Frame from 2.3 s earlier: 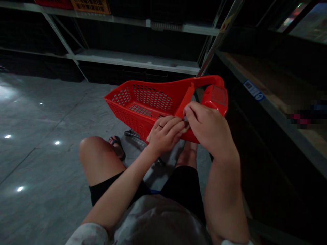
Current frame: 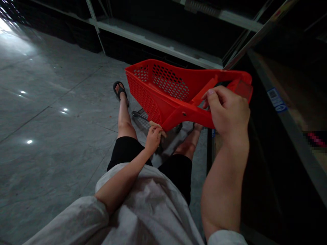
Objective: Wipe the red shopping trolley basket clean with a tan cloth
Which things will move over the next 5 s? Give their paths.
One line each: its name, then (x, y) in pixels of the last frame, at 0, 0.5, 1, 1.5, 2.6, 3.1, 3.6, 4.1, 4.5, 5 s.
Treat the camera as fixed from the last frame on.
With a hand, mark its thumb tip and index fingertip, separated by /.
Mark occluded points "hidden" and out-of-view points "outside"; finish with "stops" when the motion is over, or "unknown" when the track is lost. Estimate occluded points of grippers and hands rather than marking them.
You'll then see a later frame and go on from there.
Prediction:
red shopping trolley: (179, 95) (180, 94) (184, 86) (187, 99) (188, 98) (190, 95) (188, 94) (190, 92) (195, 90) (196, 91)
tan cloth: (157, 128) (162, 136) (196, 109) (145, 92) (142, 85) (187, 102) (199, 125) (153, 93) (145, 87) (147, 91)
left hand: (161, 132)/(165, 131) (161, 132)/(163, 131) (194, 101)/(194, 100) (144, 85)/(145, 89) (147, 91)/(146, 89) (175, 114)/(180, 107) (190, 123)/(194, 120) (155, 102)/(159, 98) (151, 101)/(149, 93) (145, 103)/(149, 92)
right hand: (211, 87)/(203, 97) (206, 90)/(202, 98) (213, 94)/(208, 96) (228, 100)/(229, 104) (223, 101)/(222, 106) (222, 102)/(222, 106) (219, 101)/(218, 106) (191, 95)/(192, 100) (177, 97)/(182, 102) (175, 98)/(180, 103)

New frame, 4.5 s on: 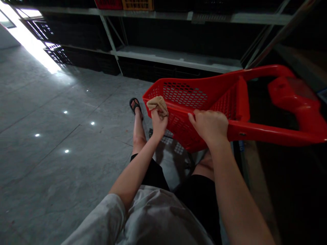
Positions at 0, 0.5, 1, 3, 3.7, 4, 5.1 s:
red shopping trolley: (212, 105) (214, 108) (213, 107) (215, 109) (212, 111) (209, 113) (212, 111)
tan cloth: (157, 105) (160, 108) (154, 108) hidden hidden (158, 110) (199, 147)
left hand: (163, 117)/(162, 110) (158, 120)/(161, 110) (154, 117)/(153, 108) unknown
right hand: (192, 115)/(198, 118) (190, 117)/(195, 120) (188, 116)/(195, 121) (190, 117)/(195, 120) (194, 119)/(193, 120) (230, 112)/(224, 116) (235, 114)/(231, 123)

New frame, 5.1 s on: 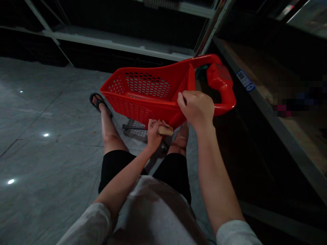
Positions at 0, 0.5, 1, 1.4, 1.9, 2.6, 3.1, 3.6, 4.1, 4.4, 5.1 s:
red shopping trolley: (165, 94) (164, 94) (163, 93) (163, 93) (161, 89) (176, 86) (177, 88) (175, 90) (169, 93) (164, 93) (165, 92)
tan cloth: (165, 130) (164, 142) (186, 116) (165, 140) (186, 109) (195, 79) (195, 87) (193, 95) (195, 94) (193, 96) (179, 97)
left hand: (163, 128)/(164, 125) (163, 140)/(167, 140) (184, 117)/(186, 112) (167, 136)/(171, 135) (179, 111)/(189, 101) (191, 76)/(201, 73) (193, 85)/(196, 84) (195, 92)/(199, 95) (195, 89)/(200, 90) (193, 100)/(202, 98) (177, 97)/(181, 98)

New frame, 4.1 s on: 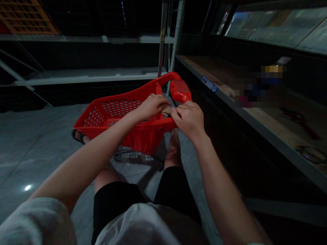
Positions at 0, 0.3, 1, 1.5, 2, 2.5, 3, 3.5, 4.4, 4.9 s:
red shopping trolley: (141, 116) (135, 117) (137, 116) (136, 119) (138, 114) (139, 111) (141, 105) (141, 99) (133, 100) (133, 100)
tan cloth: (167, 110) (161, 114) (150, 117) (131, 124) (133, 120) (98, 127) (141, 114) (117, 125) (133, 123) (126, 124)
left hand: (165, 105)/(170, 104) (162, 117)/(170, 114) (148, 118)/(152, 117) (125, 127)/(127, 123) (128, 121)/(130, 120) (97, 132)/(99, 127) (139, 117)/(141, 114) (113, 132)/(115, 127) (133, 127)/(134, 123) (124, 134)/(128, 127)
right hand: (173, 108)/(173, 116) (173, 108)/(174, 118) (174, 106)/(173, 116) (175, 106)/(174, 115) (156, 111)/(157, 113) (153, 111)/(154, 113) (152, 108)/(152, 110) (152, 103)/(152, 106) (148, 107)/(146, 110) (151, 110)/(149, 113)

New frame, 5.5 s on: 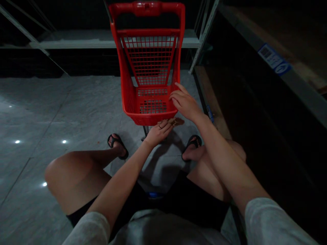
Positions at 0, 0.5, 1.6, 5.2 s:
red shopping trolley: (151, 75) (150, 76) (145, 73) (158, 92)
tan cloth: (177, 122) (179, 117) (135, 119) hidden
left hand: (166, 131)/(173, 127) (175, 127)/(181, 123) (129, 124)/(136, 122) (129, 83)/(127, 66)
right hand: (173, 99)/(167, 103) (172, 99)/(166, 103) (151, 113)/(151, 115) unknown

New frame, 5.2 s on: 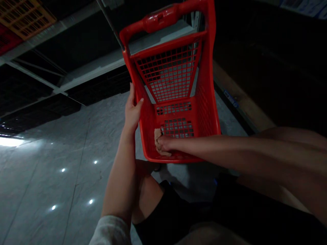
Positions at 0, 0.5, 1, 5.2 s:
red shopping trolley: (175, 95) (172, 96) (173, 98) (179, 110)
tan cloth: hidden (151, 128) (150, 142) (151, 104)
left hand: (145, 97)/(137, 82) (143, 122)/(148, 114) (141, 126)/(148, 123) (147, 117)/(142, 97)

